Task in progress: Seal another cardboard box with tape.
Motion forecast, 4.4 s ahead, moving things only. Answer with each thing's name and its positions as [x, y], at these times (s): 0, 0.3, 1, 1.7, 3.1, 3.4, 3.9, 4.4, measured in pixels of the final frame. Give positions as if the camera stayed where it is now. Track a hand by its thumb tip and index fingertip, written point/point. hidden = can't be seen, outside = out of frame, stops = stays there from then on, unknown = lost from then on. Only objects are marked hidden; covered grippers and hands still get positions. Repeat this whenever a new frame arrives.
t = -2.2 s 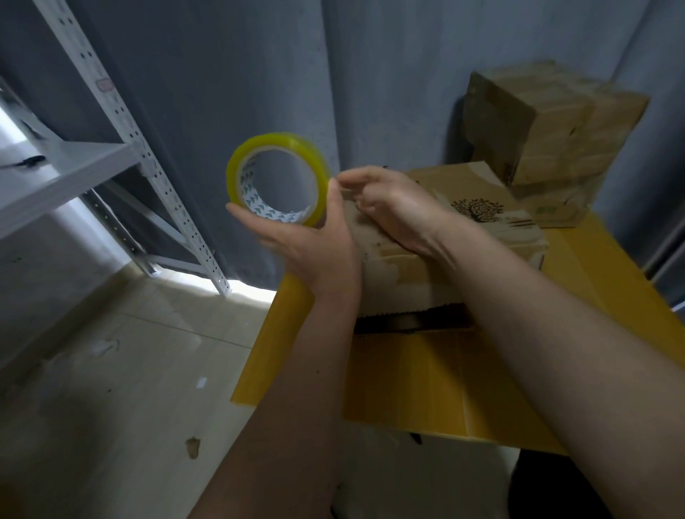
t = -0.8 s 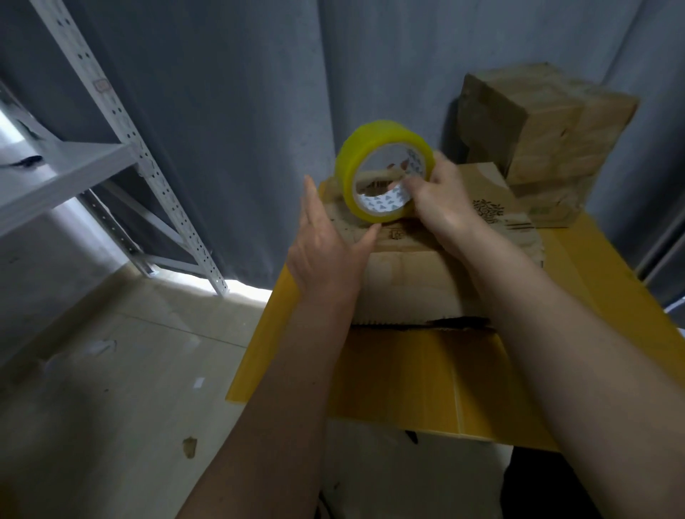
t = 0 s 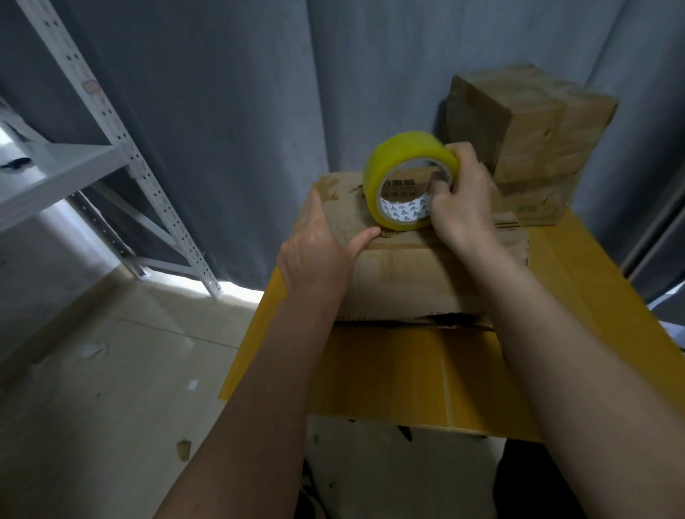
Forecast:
yellow tape roll: [411, 181] [411, 180] [408, 184] [407, 183] [496, 179] [497, 180] [459, 183] [492, 180]
worn cardboard box with tree print: [412, 248] [413, 247] [413, 247] [414, 250] [412, 248] [409, 247] [377, 257] [376, 255]
left hand: [378, 224]/[310, 186] [374, 231]/[338, 209] [364, 231]/[347, 223] [385, 242]/[370, 232] [448, 253]/[397, 207] [475, 254]/[395, 203] [494, 248]/[380, 200] [494, 251]/[385, 192]
right hand: [439, 173]/[436, 157] [438, 173]/[434, 159] [432, 175]/[429, 164] [430, 176]/[427, 165] [503, 182]/[502, 193] [516, 172]/[511, 183] [485, 177]/[484, 177] [510, 173]/[504, 166]

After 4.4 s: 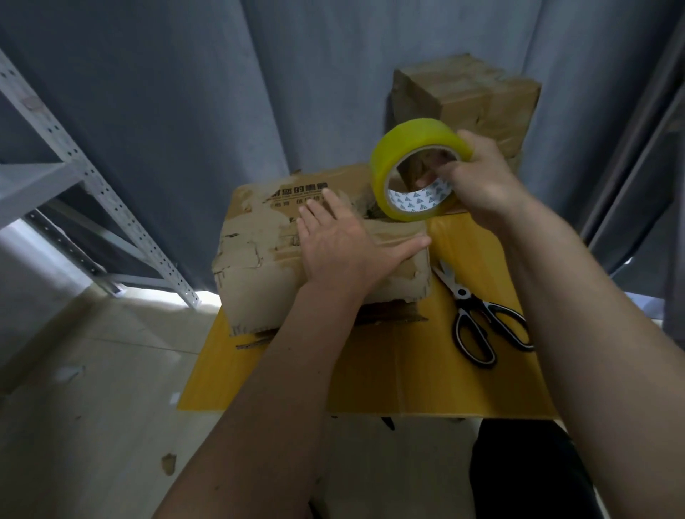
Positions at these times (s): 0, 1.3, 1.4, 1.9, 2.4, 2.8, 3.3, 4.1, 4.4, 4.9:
yellow tape roll: [421, 170] [456, 220] [454, 219] [448, 233] [449, 237] [446, 236] [440, 220] [266, 108] [309, 100] [353, 95]
worn cardboard box with tree print: [321, 253] [322, 249] [318, 247] [321, 245] [319, 246] [318, 247] [310, 242] stops
left hand: [426, 239]/[324, 190] [442, 235]/[419, 185] [435, 234]/[416, 185] [427, 234]/[416, 188] [430, 243]/[374, 197] [338, 276]/[284, 212] [307, 273]/[247, 211] [279, 169]/[227, 125] [297, 174]/[227, 131] [296, 169]/[231, 134]
right hand: [437, 162]/[429, 156] [448, 230]/[450, 234] [434, 241]/[433, 240] [439, 253]/[447, 247] [426, 259]/[426, 260] [416, 256]/[414, 265] [414, 241]/[421, 247] [292, 115]/[319, 125] [332, 68]/[342, 83] [370, 65]/[366, 95]

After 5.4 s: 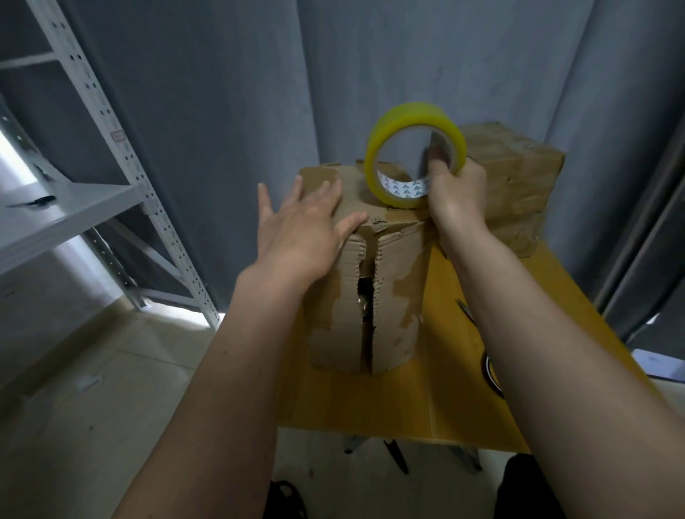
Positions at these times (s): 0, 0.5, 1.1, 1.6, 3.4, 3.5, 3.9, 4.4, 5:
yellow tape roll: [414, 155] [415, 156] [473, 163] [453, 209] [313, 249] [324, 253] [347, 244] [365, 252] [384, 247]
worn cardboard box with tree print: [364, 268] [359, 265] [366, 263] [366, 264] [359, 278] [363, 275] [363, 284] [340, 296] [347, 301]
left hand: [365, 208]/[338, 177] [416, 227]/[333, 178] [411, 223]/[346, 178] [442, 220]/[375, 205] unknown
right hand: [430, 147]/[421, 164] [436, 140]/[435, 147] [490, 148]/[501, 149] [456, 207]/[458, 217] [347, 259]/[350, 272] [353, 263]/[358, 280] [364, 252]/[367, 264] [375, 252]/[368, 247] [378, 256]/[376, 250]

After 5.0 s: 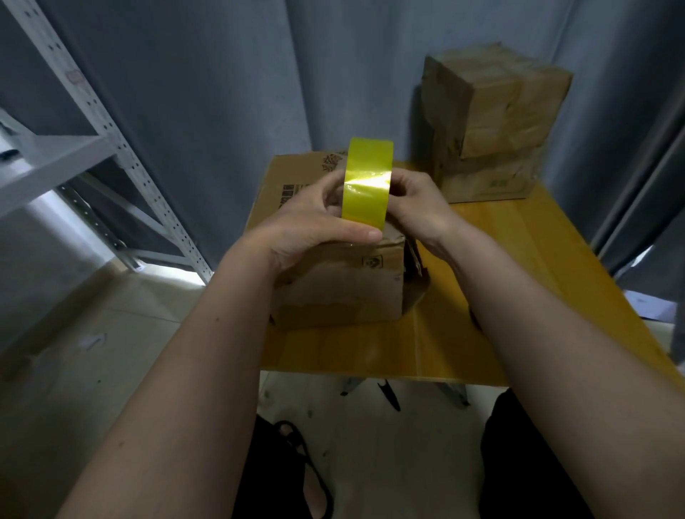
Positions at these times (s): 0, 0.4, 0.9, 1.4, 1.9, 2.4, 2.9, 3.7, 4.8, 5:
yellow tape roll: [367, 184] [371, 186] [367, 182] [368, 180] [363, 177] [354, 163] [351, 162] stops
black and white scissors: [474, 319] [474, 319] [474, 319] [474, 319] [473, 294] [465, 248] [478, 267] [444, 225] [427, 221] [430, 220]
left hand: [376, 243]/[369, 184] [377, 246]/[363, 172] [378, 241]/[362, 166] [384, 220]/[354, 158] [383, 217]/[347, 156] [384, 202]/[334, 148] stops
right hand: [361, 195]/[359, 189] [366, 184]/[363, 178] [361, 180]/[356, 172] [481, 269]/[485, 270] [478, 289]/[493, 277] [453, 264]/[456, 240] [472, 288]/[450, 251] [454, 248]/[423, 216] [432, 248]/[410, 218] [441, 249]/[418, 222]

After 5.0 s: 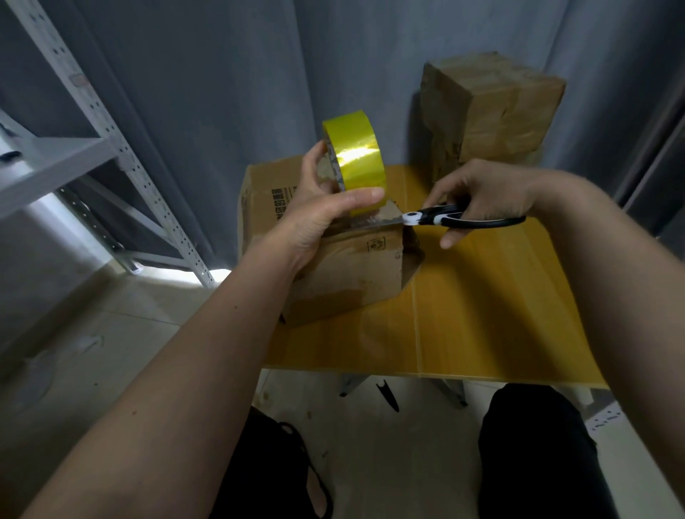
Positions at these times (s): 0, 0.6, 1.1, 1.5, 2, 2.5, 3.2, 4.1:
yellow tape roll: [354, 161] [334, 152] [319, 149] [322, 149] [302, 152] [281, 153] [329, 164] [347, 179]
worn cardboard box with tree print: [326, 239] [326, 239] [326, 239] [326, 239] [324, 237] [309, 243] [325, 274] [325, 274]
black and white scissors: [433, 218] [430, 209] [466, 258] [457, 293] [457, 293] [457, 293] [455, 247] [460, 256]
left hand: [383, 202]/[334, 149] [360, 179]/[326, 146] [353, 169]/[304, 142] [360, 171]/[306, 140] [337, 169]/[288, 146] [328, 178]/[242, 134] [362, 183]/[312, 148] [368, 200]/[346, 169]
right hand: [442, 248]/[420, 222] [434, 244]/[415, 215] [456, 266]/[468, 258] [377, 227]/[377, 209] [366, 233]/[369, 228] [351, 245]/[352, 244] [446, 249]/[446, 223] [385, 292]/[380, 307]

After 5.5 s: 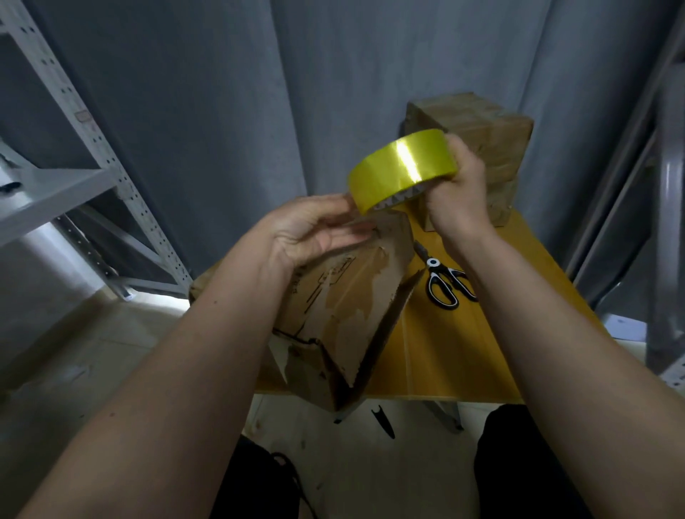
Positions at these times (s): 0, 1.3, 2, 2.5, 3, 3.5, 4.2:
yellow tape roll: [402, 171] [423, 226] [424, 232] [422, 234] [424, 238] stops
worn cardboard box with tree print: [321, 300] [309, 293] [308, 294] [305, 294] stops
left hand: [356, 213]/[365, 206] [332, 201]/[343, 207] [336, 217]/[331, 203] [397, 270]/[359, 217] [380, 260]/[351, 219] [380, 256]/[354, 218] [386, 260]/[384, 222]
right hand: [417, 179]/[413, 147] [447, 210]/[444, 202] [446, 217]/[444, 211] [440, 216]/[439, 208] [442, 218]/[442, 214] [443, 221]/[445, 218] [439, 224]/[442, 222]

